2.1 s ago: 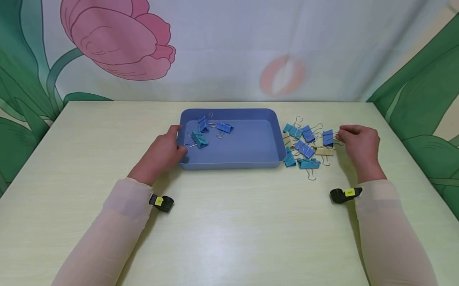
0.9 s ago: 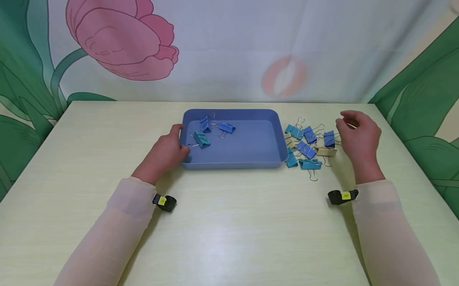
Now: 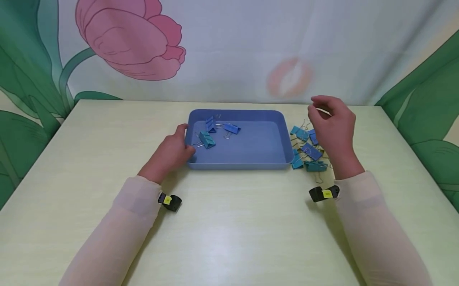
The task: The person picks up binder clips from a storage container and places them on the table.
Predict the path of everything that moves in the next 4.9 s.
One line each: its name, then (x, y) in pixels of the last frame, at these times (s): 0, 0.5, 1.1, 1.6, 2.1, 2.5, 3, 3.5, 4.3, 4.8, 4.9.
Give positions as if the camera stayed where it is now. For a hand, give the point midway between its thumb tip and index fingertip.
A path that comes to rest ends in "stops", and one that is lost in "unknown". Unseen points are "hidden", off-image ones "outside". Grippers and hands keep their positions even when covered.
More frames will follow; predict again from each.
blue binder clip: (232, 128) (232, 128) (232, 128) (232, 128) (232, 128) (227, 128) (227, 132) (229, 135) (232, 130) (241, 130) (244, 130)
right hand: (297, 107) (265, 105) (242, 109) (229, 114) (221, 122) (220, 128) (222, 130) (224, 129) (228, 128) (236, 130) (239, 130)

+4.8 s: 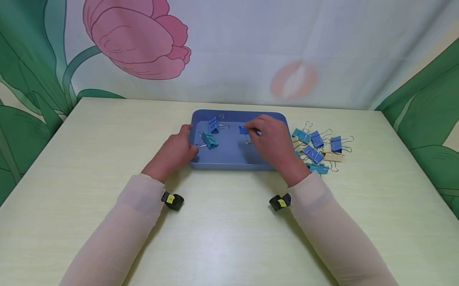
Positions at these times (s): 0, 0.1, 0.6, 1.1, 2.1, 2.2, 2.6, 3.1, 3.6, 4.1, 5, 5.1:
blue binder clip: (244, 130) (247, 130) (260, 131) (278, 130) (307, 138) (310, 139) (320, 146) (333, 155) (338, 161) (336, 166) (333, 170) (333, 170)
right hand: (240, 130) (242, 130) (256, 132) (273, 132) (300, 139) (302, 140) (312, 145) (323, 154) (328, 160) (326, 165) (322, 168) (322, 168)

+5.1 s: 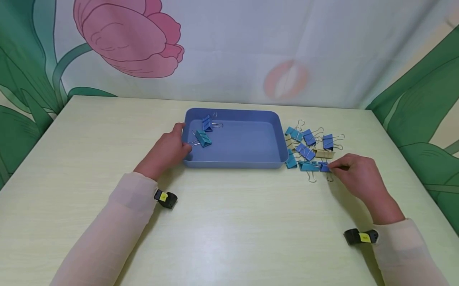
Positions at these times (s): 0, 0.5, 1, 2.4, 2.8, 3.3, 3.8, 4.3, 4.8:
right hand: (315, 166) (314, 166) (312, 165) (269, 138) (255, 136) (241, 135) (230, 134) (218, 134) (207, 134)

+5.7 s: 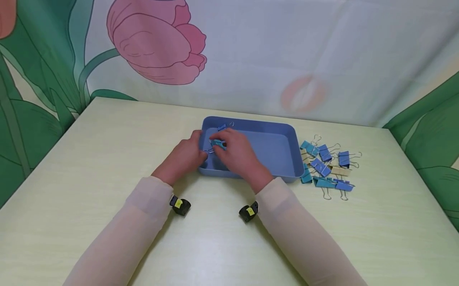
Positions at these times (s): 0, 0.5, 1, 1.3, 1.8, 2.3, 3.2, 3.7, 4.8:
teal binder clip: (218, 145) (216, 146) (217, 149) (219, 151) (218, 155) (225, 156) (242, 150) (263, 144) (316, 139)
right hand: (209, 143) (206, 143) (207, 147) (209, 151) (215, 153) (222, 154) (240, 155) (261, 150) (309, 144)

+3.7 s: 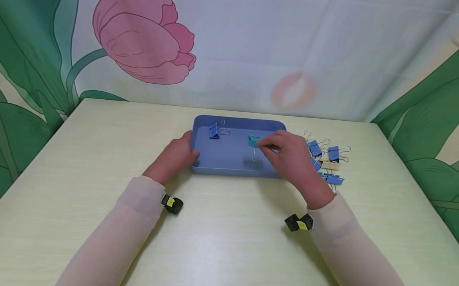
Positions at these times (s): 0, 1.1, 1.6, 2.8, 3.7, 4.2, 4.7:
teal binder clip: (254, 141) (305, 135) (318, 136) (356, 159) (350, 167) stops
right hand: (251, 148) (299, 140) (311, 140) (338, 153) (331, 160) (330, 161) (330, 155)

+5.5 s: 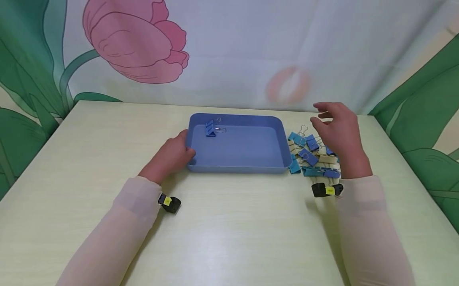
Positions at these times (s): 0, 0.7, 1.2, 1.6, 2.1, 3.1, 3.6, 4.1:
blue binder clip: (210, 129) (210, 129) (210, 129) (210, 129) (210, 129) (210, 132) (215, 137) (213, 140)
right hand: (299, 115) (271, 107) (255, 108) (240, 109) (221, 113) (211, 126) (213, 129) (212, 132)

